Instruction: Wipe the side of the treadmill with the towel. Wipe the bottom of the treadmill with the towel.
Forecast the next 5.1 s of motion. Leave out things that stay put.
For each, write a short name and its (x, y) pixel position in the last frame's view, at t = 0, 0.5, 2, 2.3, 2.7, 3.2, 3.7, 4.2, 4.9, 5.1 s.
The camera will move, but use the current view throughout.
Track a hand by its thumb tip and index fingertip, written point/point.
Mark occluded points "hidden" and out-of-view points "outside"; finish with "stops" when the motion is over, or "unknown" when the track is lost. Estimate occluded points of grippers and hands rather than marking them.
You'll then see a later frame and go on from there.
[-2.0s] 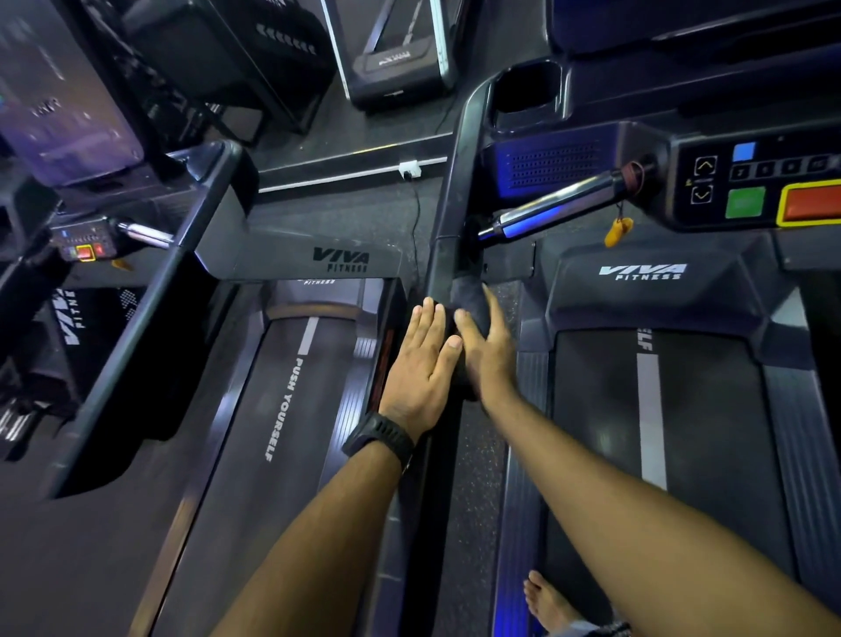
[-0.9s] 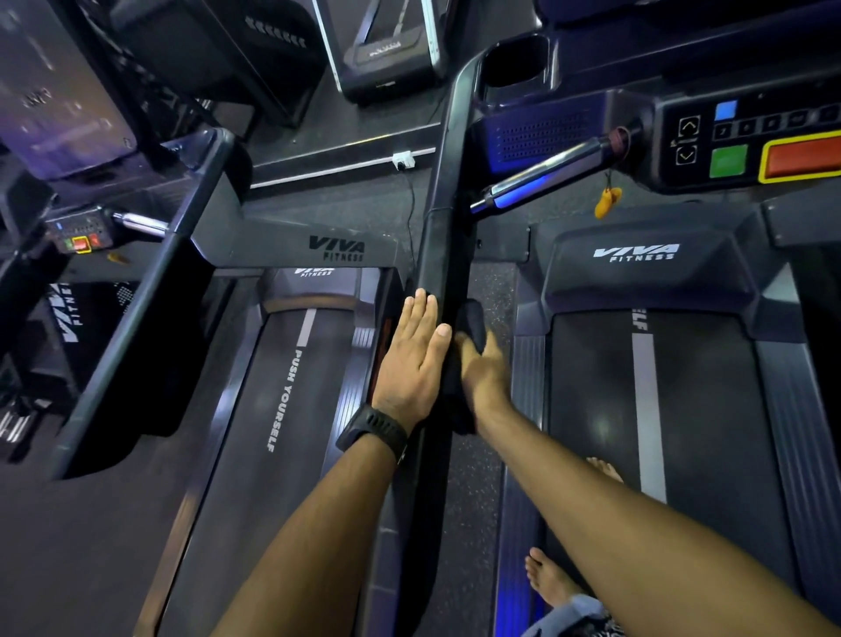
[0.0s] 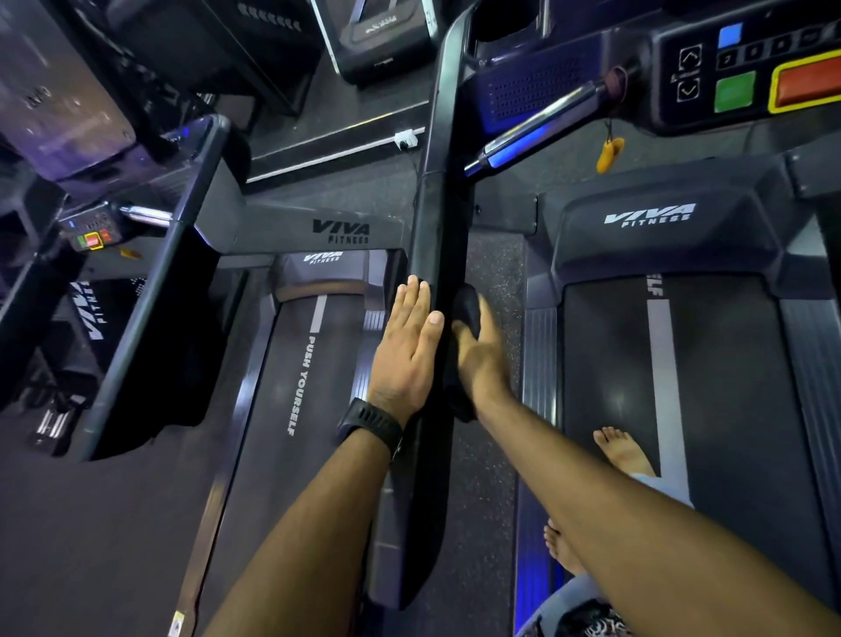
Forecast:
dark folded towel: (461, 345) (450, 361) (454, 420) (451, 431) (443, 447) (452, 449) (436, 470) (447, 480) (445, 504) (429, 493)
left hand: (433, 314)/(424, 285) (430, 323)/(422, 293) (429, 362)/(424, 329) (427, 389)/(421, 347) (424, 405)/(416, 365) (420, 418)/(413, 379) (416, 436)/(409, 396) (415, 460)/(407, 415) (416, 503)/(401, 450) (416, 508)/(399, 456)
right hand: (453, 322)/(477, 291) (446, 348)/(464, 303) (447, 405)/(467, 366) (445, 413)/(466, 373) (435, 437)/(455, 387) (436, 426)/(467, 388) (421, 463)/(451, 410) (437, 467)/(466, 425) (430, 496)/(459, 449) (425, 497)/(452, 446)

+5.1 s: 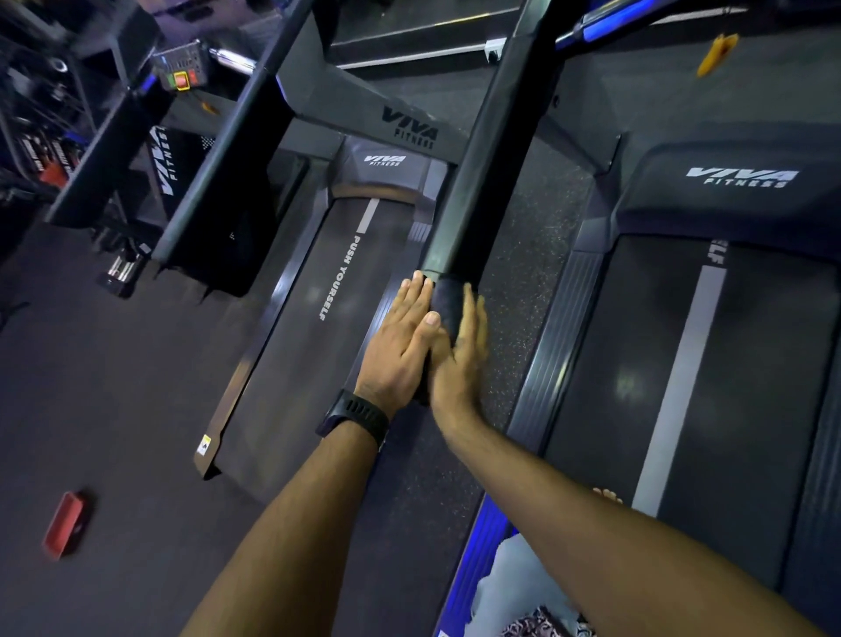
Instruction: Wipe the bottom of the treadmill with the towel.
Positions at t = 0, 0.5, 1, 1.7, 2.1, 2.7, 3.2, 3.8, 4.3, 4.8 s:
dark folded towel: (444, 322) (451, 349) (445, 362) (309, 461) (224, 460) (320, 292) (355, 175) (447, 25) outside outside
left hand: (433, 314)/(427, 283) (429, 327)/(424, 294) (431, 369)/(416, 323) (287, 476)/(287, 440) (197, 470)/(194, 452) (305, 288)/(308, 276) (340, 169)/(345, 153) (439, 11)/outside outside outside
right hand: (441, 319)/(473, 294) (435, 336)/(471, 316) (432, 355)/(457, 337) (317, 439)/(336, 417) (217, 429)/(250, 416) (306, 278)/(341, 270) (355, 156)/(382, 156) (441, 3)/(468, 12) outside outside

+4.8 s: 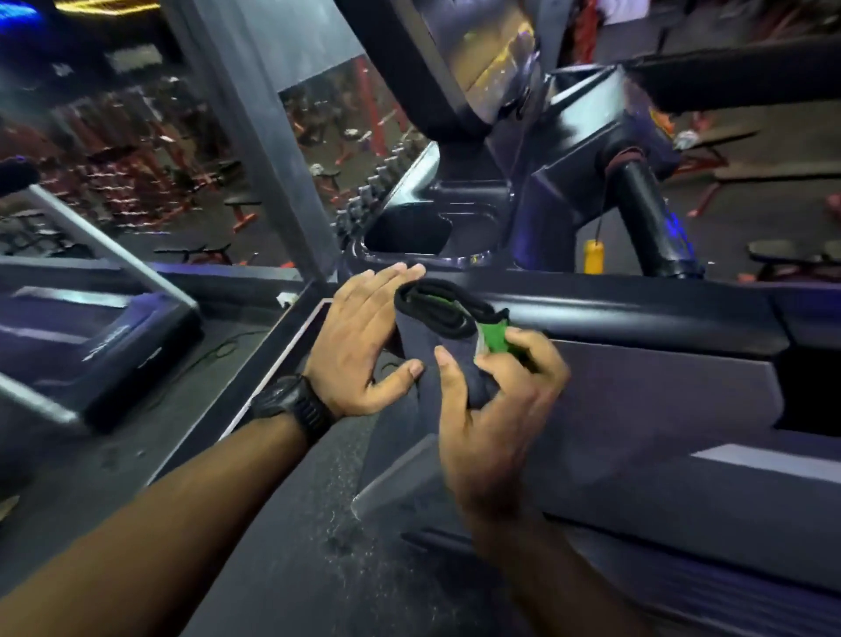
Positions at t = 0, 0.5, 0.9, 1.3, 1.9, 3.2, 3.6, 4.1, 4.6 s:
dark folded towel: (447, 341) (408, 335) (401, 343) (401, 344) (457, 364) (566, 385) (558, 381) (636, 367) (666, 389)
left hand: (421, 350)/(416, 282) (381, 338)/(400, 278) (362, 349)/(391, 276) (360, 358)/(390, 280) (376, 356)/(411, 288) (434, 369)/(460, 294) (454, 375)/(478, 296) (490, 385)/(513, 304) (522, 392)/(546, 307)
right hand: (445, 353)/(483, 347) (375, 335)/(439, 308) (370, 333)/(404, 308) (371, 332)/(420, 307) (429, 335)/(509, 337) (529, 349)/(638, 351) (506, 355)/(590, 334) (601, 348)/(704, 305) (621, 358)/(744, 342)

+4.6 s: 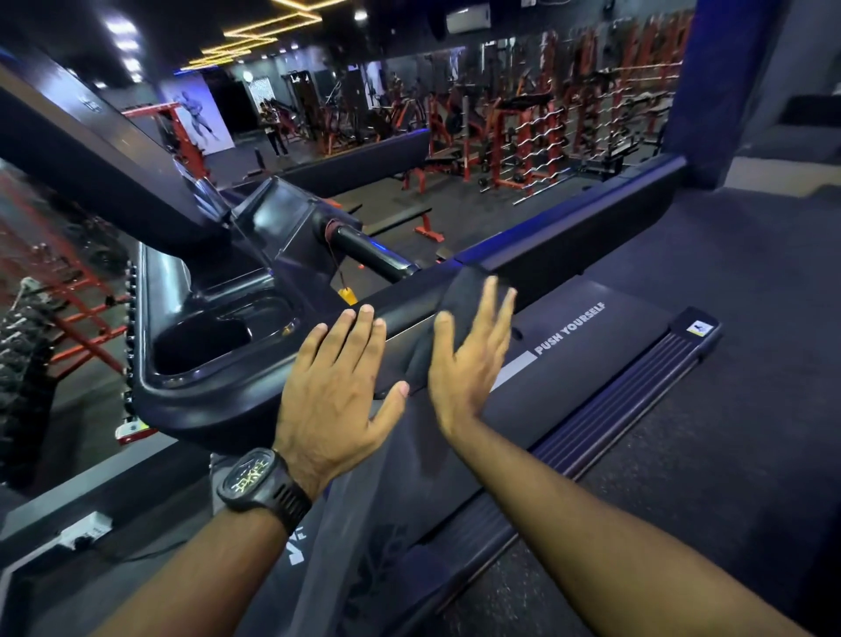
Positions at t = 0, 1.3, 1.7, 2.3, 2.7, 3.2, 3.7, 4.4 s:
dark folded towel: (457, 323) (497, 288) (495, 295) (519, 266) (512, 270) (553, 261) (530, 261) (533, 258)
left hand: (396, 380)/(369, 322) (432, 362)/(401, 306) (450, 353)/(417, 296) (464, 344)/(432, 289) (474, 335)/(441, 280) (484, 331)/(451, 276) (498, 325)/(468, 269) (513, 315)/(483, 262)
right hand: (428, 322)/(467, 279) (476, 283)/(506, 247) (468, 301)/(495, 254) (493, 255)/(524, 226) (490, 276)/(510, 234) (532, 254)/(563, 233) (511, 268)/(527, 221) (529, 255)/(546, 212)

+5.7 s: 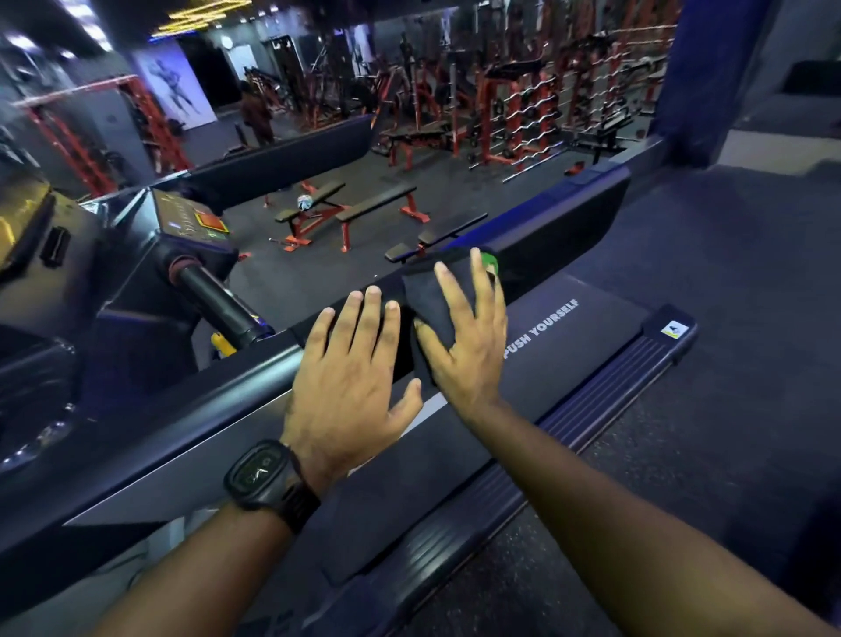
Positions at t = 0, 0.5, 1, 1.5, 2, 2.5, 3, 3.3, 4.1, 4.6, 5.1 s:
dark folded towel: (447, 306) (496, 275) (477, 276) (524, 258) (504, 258) (558, 231) (528, 244) (555, 236) (595, 207) (577, 213) (611, 192)
left hand: (407, 378)/(377, 307) (429, 362)/(395, 295) (447, 347)/(413, 283) (465, 337)/(429, 275) (475, 333)/(441, 269) (492, 322)/(456, 261) (505, 311)/(470, 252) (518, 304)/(481, 247) (537, 291)/(501, 236) (555, 281)/(520, 226) (578, 265)/(541, 216)
right hand: (417, 317)/(439, 261) (468, 270)/(499, 237) (454, 294)/(466, 237) (495, 255)/(522, 222) (478, 271)/(490, 218) (528, 230)/(552, 199) (506, 259)/(516, 211) (528, 244)/(544, 202) (578, 203)/(596, 176) (554, 226)/(560, 184) (582, 195)/(595, 164)

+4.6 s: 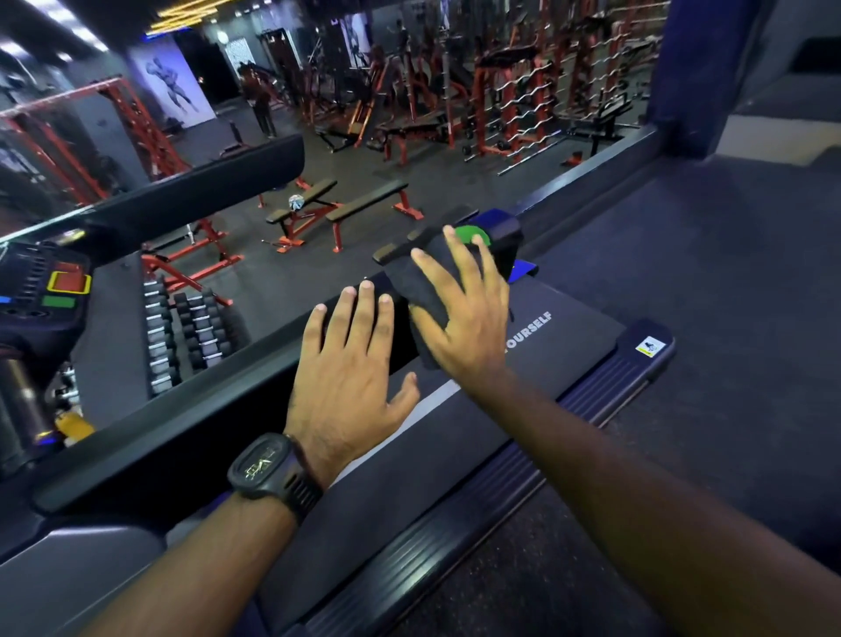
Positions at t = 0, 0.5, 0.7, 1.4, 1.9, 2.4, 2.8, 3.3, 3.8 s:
dark folded towel: (439, 284) (488, 253) (481, 258) (598, 234) (632, 181) (567, 126) (500, 121) (409, 155) (247, 105)
left hand: (404, 372)/(370, 302) (439, 348)/(400, 286) (446, 343)/(411, 280) (610, 251)/(576, 217) (635, 176)/(604, 164) (567, 115)/(552, 128) (499, 111)/(497, 121) (402, 145)/(402, 154) (236, 97)/(249, 101)
right hand: (412, 300)/(415, 250) (451, 259)/(468, 219) (455, 265)/(474, 222) (616, 211)/(601, 191) (636, 158)/(633, 162) (568, 109)/(572, 120) (491, 104)/(496, 111) (394, 136)/(398, 145) (228, 86)/(229, 108)

